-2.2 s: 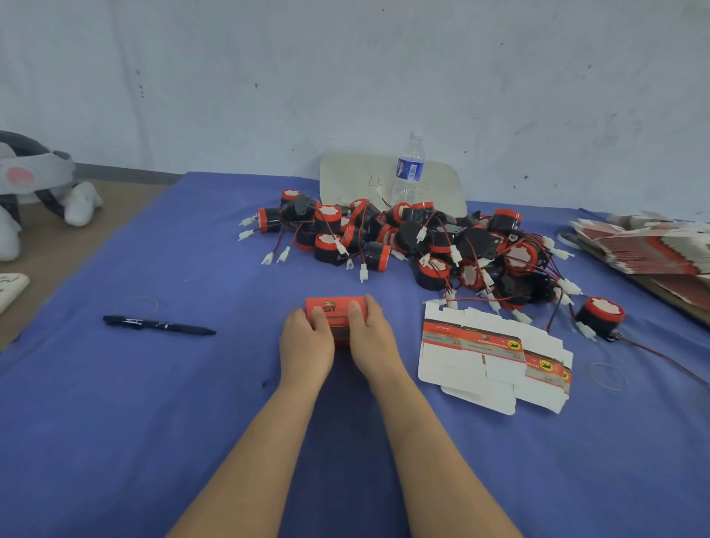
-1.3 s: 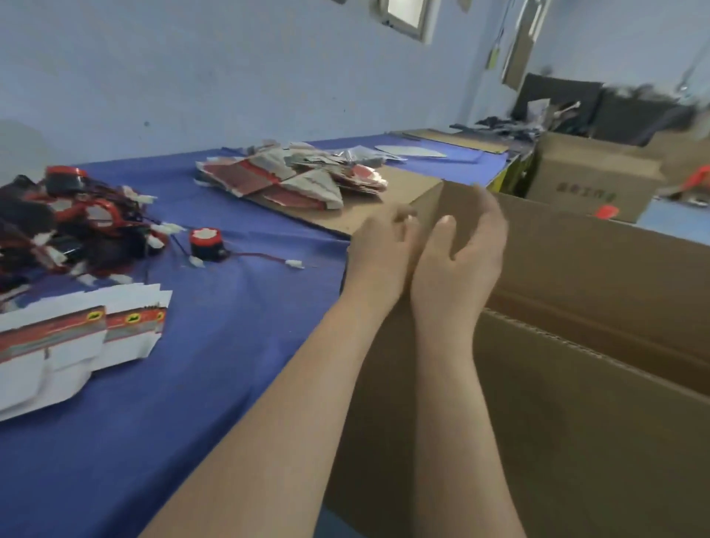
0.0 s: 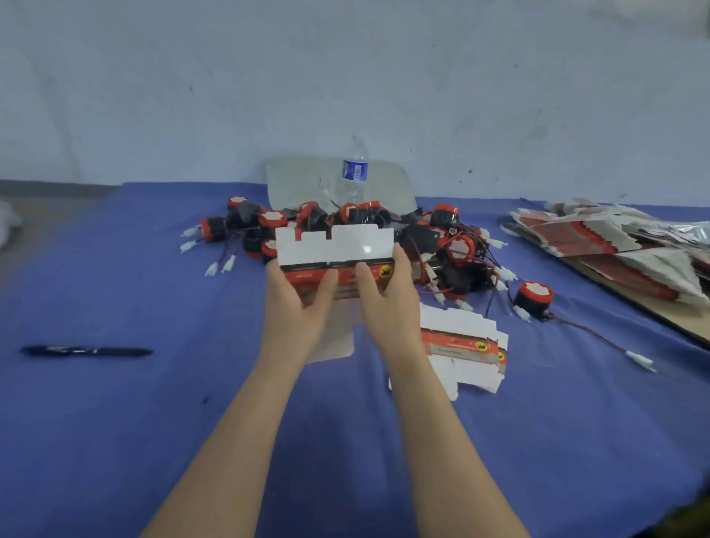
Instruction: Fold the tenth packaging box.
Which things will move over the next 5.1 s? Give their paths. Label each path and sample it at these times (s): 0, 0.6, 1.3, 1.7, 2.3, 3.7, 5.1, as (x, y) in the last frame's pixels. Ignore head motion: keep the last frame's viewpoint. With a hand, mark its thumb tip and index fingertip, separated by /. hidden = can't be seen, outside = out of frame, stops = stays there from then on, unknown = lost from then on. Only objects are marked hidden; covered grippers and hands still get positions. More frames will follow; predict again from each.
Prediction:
red and white packaging box: (335, 277) (264, 292) (260, 303) (265, 297) (259, 318) (260, 319) (277, 309)
left hand: (332, 270)/(300, 254) (269, 291)/(208, 268) (294, 308)/(216, 268) (302, 305)/(266, 257) (254, 284)/(248, 273) (240, 277)/(242, 302) (261, 307)/(237, 279)
right hand: (361, 263)/(373, 236) (308, 284)/(317, 250) (279, 294)/(285, 285) (266, 282)/(283, 252) (277, 287)/(276, 275) (285, 278)/(262, 281) (294, 313)/(288, 282)

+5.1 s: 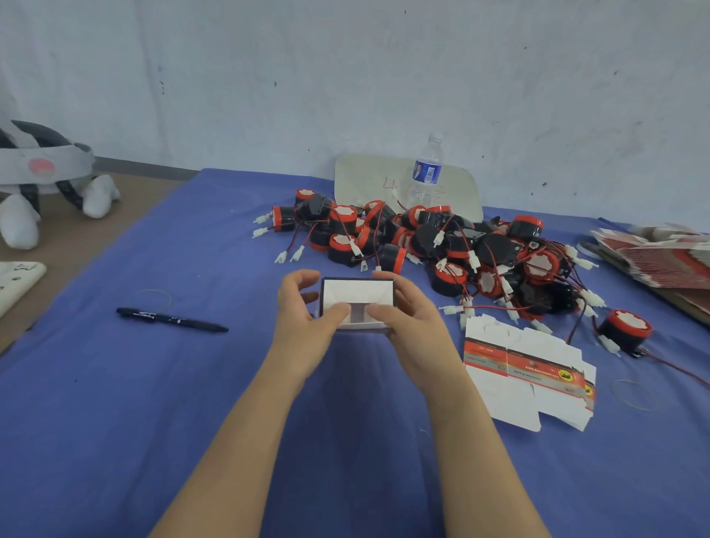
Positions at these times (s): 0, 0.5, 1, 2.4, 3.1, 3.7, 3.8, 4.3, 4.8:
red and white packaging box: (357, 304) (374, 301) (350, 302) (348, 309) (348, 300) (342, 293) (345, 284) (347, 286) (336, 299)
left hand: (341, 300)/(321, 269) (373, 304)/(373, 307) (339, 297)/(325, 277) (329, 301)/(325, 263) (322, 283)/(329, 266) (369, 290)/(286, 275) (340, 277)/(296, 278) (310, 277)/(354, 282) (291, 281)/(337, 282)
right hand: (371, 310)/(368, 278) (385, 304)/(385, 276) (353, 303)/(364, 273) (363, 310)/(374, 274) (360, 304)/(372, 274) (364, 284)/(391, 251) (364, 283)/(393, 263) (313, 314)/(326, 331) (392, 299)/(389, 284)

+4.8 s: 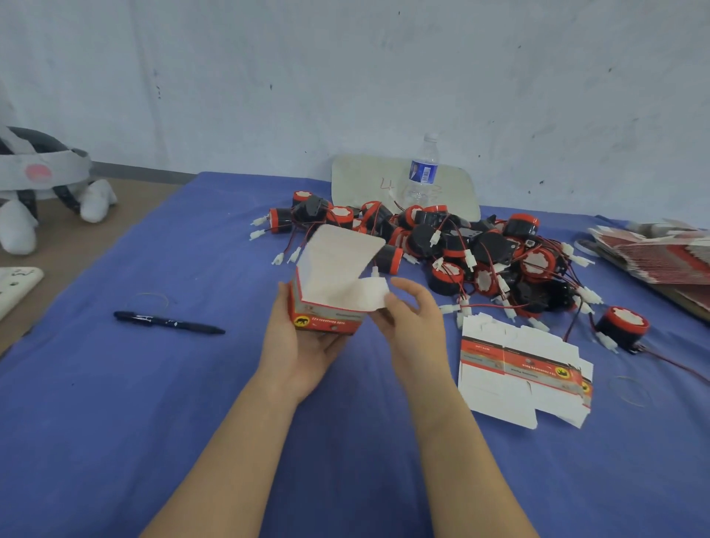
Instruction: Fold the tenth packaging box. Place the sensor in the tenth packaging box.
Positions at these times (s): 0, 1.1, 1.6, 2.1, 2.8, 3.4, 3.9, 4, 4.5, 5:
red and white packaging box: (332, 300) (341, 330) (348, 341) (351, 341) (345, 336) (348, 339) (348, 349) (345, 338) (323, 279) (317, 274)
left hand: (287, 282)/(332, 282) (288, 321)/(288, 292) (333, 277)/(334, 300) (327, 288)/(320, 276) (311, 305)/(322, 291) (315, 314)/(327, 292) (312, 312)/(316, 309) (315, 310)/(292, 287) (293, 269)/(293, 256) (288, 264)/(291, 253)
right hand: (388, 299)/(385, 283) (381, 315)/(389, 344) (370, 278)/(363, 307) (372, 289)/(372, 285) (375, 305)/(363, 282) (379, 325)/(364, 285) (361, 325)/(358, 309) (361, 320)/(363, 294) (383, 268)/(402, 244) (380, 271)/(393, 240)

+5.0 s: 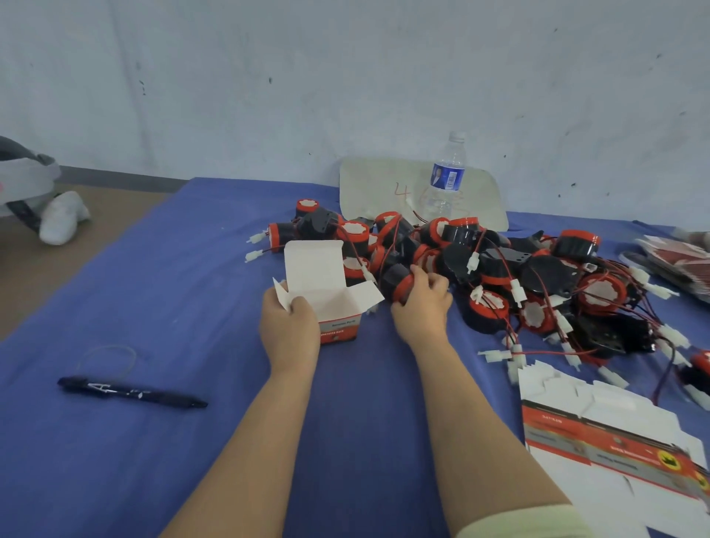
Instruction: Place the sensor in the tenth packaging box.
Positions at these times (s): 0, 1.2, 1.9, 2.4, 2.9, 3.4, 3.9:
red and white packaging box: (328, 311) (326, 320) (349, 394) (355, 402) (362, 401) (373, 406) (370, 407)
black and red round sensor with wire: (399, 284) (477, 135) (365, 389) (355, 387) (354, 396) (358, 407) (360, 400)
left hand: (292, 300)/(295, 285) (287, 316)/(289, 297) (317, 363)/(351, 363) (306, 351)/(343, 356) (345, 384)/(340, 372) (344, 378)/(338, 367) (344, 376)/(335, 363)
right hand: (403, 301)/(419, 261) (460, 136)/(501, 88) (334, 391)/(364, 347) (324, 378)/(378, 382) (375, 370)/(377, 395) (393, 332)/(390, 332) (390, 354)/(394, 356)

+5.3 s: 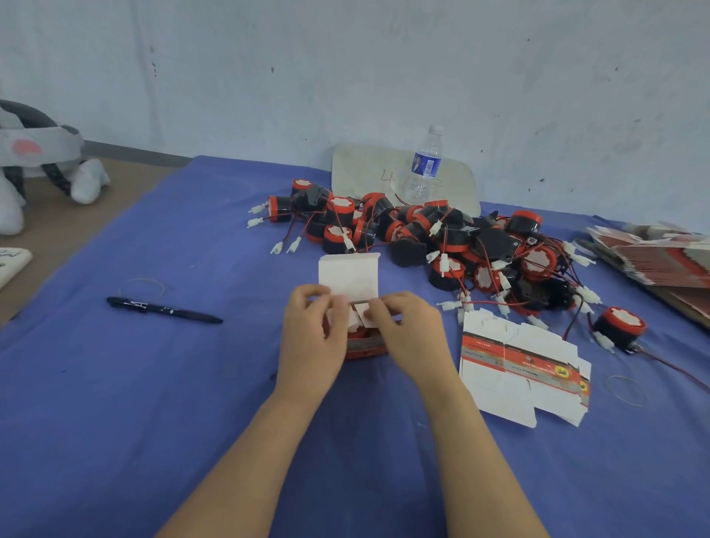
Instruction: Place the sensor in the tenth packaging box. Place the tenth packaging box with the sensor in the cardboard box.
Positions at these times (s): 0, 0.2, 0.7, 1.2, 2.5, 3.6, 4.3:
red and white packaging box: (356, 327) (355, 329) (356, 333) (357, 334) (356, 331) (545, 269) hidden
left hand: (343, 296)/(351, 304) (333, 310)/(311, 271) (329, 317)/(349, 308) (346, 328)/(360, 303) (376, 335)/(368, 303) (526, 253)/(513, 197) outside
right hand: (372, 301)/(369, 316) (370, 312)/(387, 272) (365, 333)/(359, 305) (367, 329)/(367, 314) (381, 326)/(368, 304) (581, 278)/(591, 243) outside

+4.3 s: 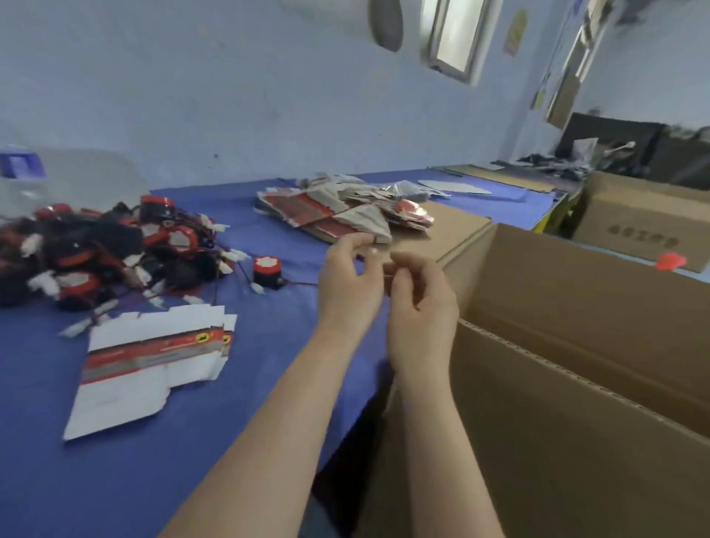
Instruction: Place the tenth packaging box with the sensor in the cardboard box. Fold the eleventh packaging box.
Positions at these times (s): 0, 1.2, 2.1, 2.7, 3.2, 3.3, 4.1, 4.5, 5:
red and white packaging box: (150, 357) outside outside outside outside outside outside outside outside
left hand: (368, 249)/(375, 236) outside outside outside outside outside outside outside outside
right hand: (402, 270)/(388, 253) outside outside outside outside outside outside outside outside

